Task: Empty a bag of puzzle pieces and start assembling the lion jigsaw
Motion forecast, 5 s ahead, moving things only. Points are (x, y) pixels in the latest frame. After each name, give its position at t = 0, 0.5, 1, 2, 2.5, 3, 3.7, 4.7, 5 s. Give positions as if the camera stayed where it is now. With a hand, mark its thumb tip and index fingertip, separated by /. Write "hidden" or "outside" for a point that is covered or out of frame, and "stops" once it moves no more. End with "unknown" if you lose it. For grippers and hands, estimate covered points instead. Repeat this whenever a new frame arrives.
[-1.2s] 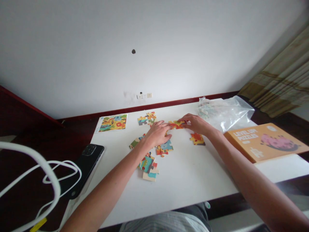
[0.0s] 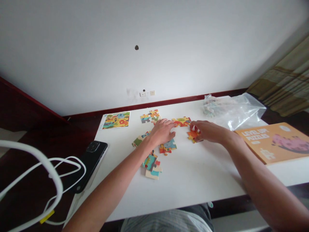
orange lion back puzzle piece: (194, 135) (193, 134) (191, 130) stops
striped lion chest puzzle piece: (164, 150) (164, 150) (164, 150) (164, 150) (164, 150) (167, 156) (170, 164) (176, 165) (178, 160)
left hand: (175, 132)/(177, 126) (175, 132)/(177, 126) (174, 132)/(176, 126) (175, 133)/(177, 127) (160, 128)/(163, 122) (166, 146)/(173, 132) (160, 144)/(170, 130) (158, 147)/(170, 129) (159, 148)/(169, 128)
right hand: (197, 141)/(192, 132) (194, 138)/(193, 130) (191, 134)/(188, 126) (188, 124)/(185, 123) (175, 139)/(173, 137) unknown

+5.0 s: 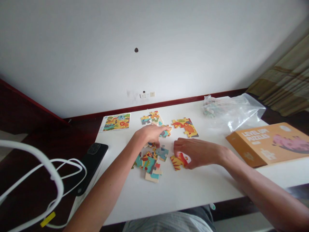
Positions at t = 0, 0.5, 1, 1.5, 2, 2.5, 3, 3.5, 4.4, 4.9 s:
striped lion chest puzzle piece: (179, 161) (181, 136) (178, 131) (179, 132) (181, 132) (182, 132) (184, 133) (185, 133) (185, 134) (183, 136)
left hand: (159, 149)/(169, 129) (158, 148)/(167, 131) (172, 135)/(174, 129) (174, 138)/(179, 133) (178, 138)/(181, 134) (179, 135)/(183, 129) (181, 137)/(183, 131) (183, 138)/(184, 133) (182, 137)/(183, 134) (161, 123)/(163, 120)
right hand: (187, 166)/(179, 159) (191, 138)/(175, 136) (187, 125)/(181, 123) (187, 124)/(182, 123) (186, 123)/(182, 123) (186, 123)/(182, 123) (189, 129)/(181, 123) (190, 129)/(181, 124) (189, 130)/(181, 124) (188, 120)/(183, 119)

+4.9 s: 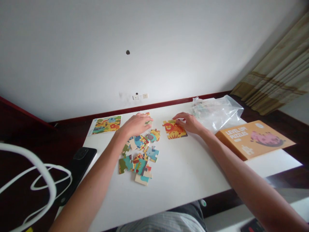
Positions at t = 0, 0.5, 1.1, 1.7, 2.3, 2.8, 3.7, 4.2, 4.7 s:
blue and cream puzzle piece: (139, 140) (139, 140) (139, 140) (139, 140) (139, 140) (138, 138) (135, 139) (139, 125) (142, 120)
left hand: (152, 125)/(153, 121) (134, 131)/(136, 125) (128, 129)/(131, 122) (132, 132)/(134, 126) (135, 139)/(140, 131) (133, 144)/(139, 137) (131, 137)/(132, 134) (137, 125)/(139, 119) (134, 127)/(132, 128)
right hand: (177, 121)/(173, 120) (173, 123)/(171, 122) (155, 127)/(151, 123) (145, 147)/(140, 144) (145, 159)/(140, 155) (145, 160)/(139, 157) (146, 127)/(144, 125) (144, 128)/(151, 126) (145, 121)/(153, 122)

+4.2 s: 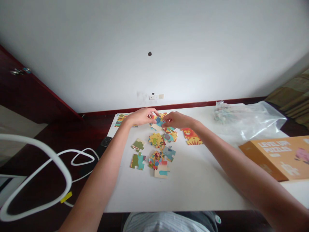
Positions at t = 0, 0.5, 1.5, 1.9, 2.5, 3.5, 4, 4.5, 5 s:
orange lion back puzzle piece: (198, 140) (198, 140) (198, 140) (198, 140) (198, 140) (204, 138) (208, 135) (206, 135) (203, 135)
yellow puzzle piece: hidden (152, 127) (168, 115) (188, 123) (185, 128) (183, 128) (184, 127) (182, 128) (179, 129)
teal and grey puzzle piece: (169, 136) (169, 136) (169, 136) (171, 136) hidden hidden hidden (157, 143) (157, 143)
left hand: (157, 122)/(158, 117) (154, 124)/(151, 125) (164, 117)/(162, 116) (176, 139)/(177, 137) (177, 140)/(180, 137) (179, 139)/(182, 133) (179, 135)/(183, 131) (156, 124)/(157, 124) (151, 127)/(154, 125)
right hand: (163, 126)/(170, 125) (165, 120)/(172, 122) (172, 114)/(169, 113) (189, 120)/(181, 120) (185, 124)/(178, 123) (192, 131)/(193, 126) (194, 129)/(194, 125) (174, 137)/(171, 133) (163, 161)/(154, 154)

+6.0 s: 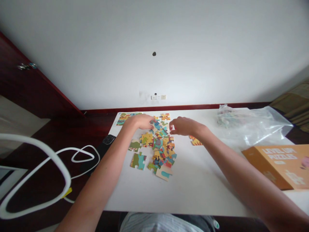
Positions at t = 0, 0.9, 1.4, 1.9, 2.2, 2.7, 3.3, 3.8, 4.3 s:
blue and cream puzzle piece: (155, 123) (152, 122) (147, 120) (147, 121) (147, 121) (148, 121) (149, 124) (149, 126) (150, 127)
yellow-green leafy puzzle piece: (147, 139) (147, 139) (147, 139) (147, 139) (147, 141) (162, 123) (162, 127) stops
green and teal puzzle piece: (162, 133) (165, 131) (167, 130) stops
left hand: (153, 128)/(157, 123) (151, 129)/(154, 123) (147, 126)/(150, 118) (145, 127)/(149, 120) (145, 127)/(149, 120) (146, 127)/(150, 120) (146, 130)/(151, 122) (146, 134)/(150, 126) (149, 139)/(153, 127)
right hand: (170, 134)/(171, 131) (168, 134)/(169, 130) (168, 130)/(170, 130) (153, 140)/(151, 133) (150, 146)/(148, 140) (163, 128)/(164, 123) (166, 157)/(157, 148) (167, 142)/(165, 143) (159, 131)/(154, 127)

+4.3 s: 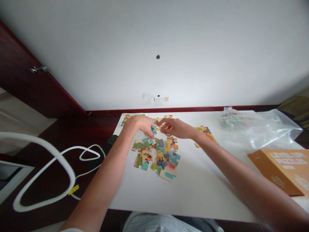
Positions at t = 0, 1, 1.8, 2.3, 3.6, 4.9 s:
teal and grey puzzle piece: (161, 144) (161, 144) (161, 144) (161, 144) (167, 142) (161, 172)
cream puzzle piece with teal stripe: (168, 174) (169, 174) (161, 157) hidden hidden hidden
left hand: (153, 140)/(157, 128) (168, 120)/(166, 120) (161, 126)/(162, 121) (157, 124)/(158, 120) (155, 129)/(156, 125) (156, 135)/(158, 122)
right hand: (163, 132)/(158, 128) (164, 168)/(155, 156) (164, 154)/(160, 151) (165, 140)/(161, 134) (170, 143)/(166, 142) (169, 133)/(168, 127)

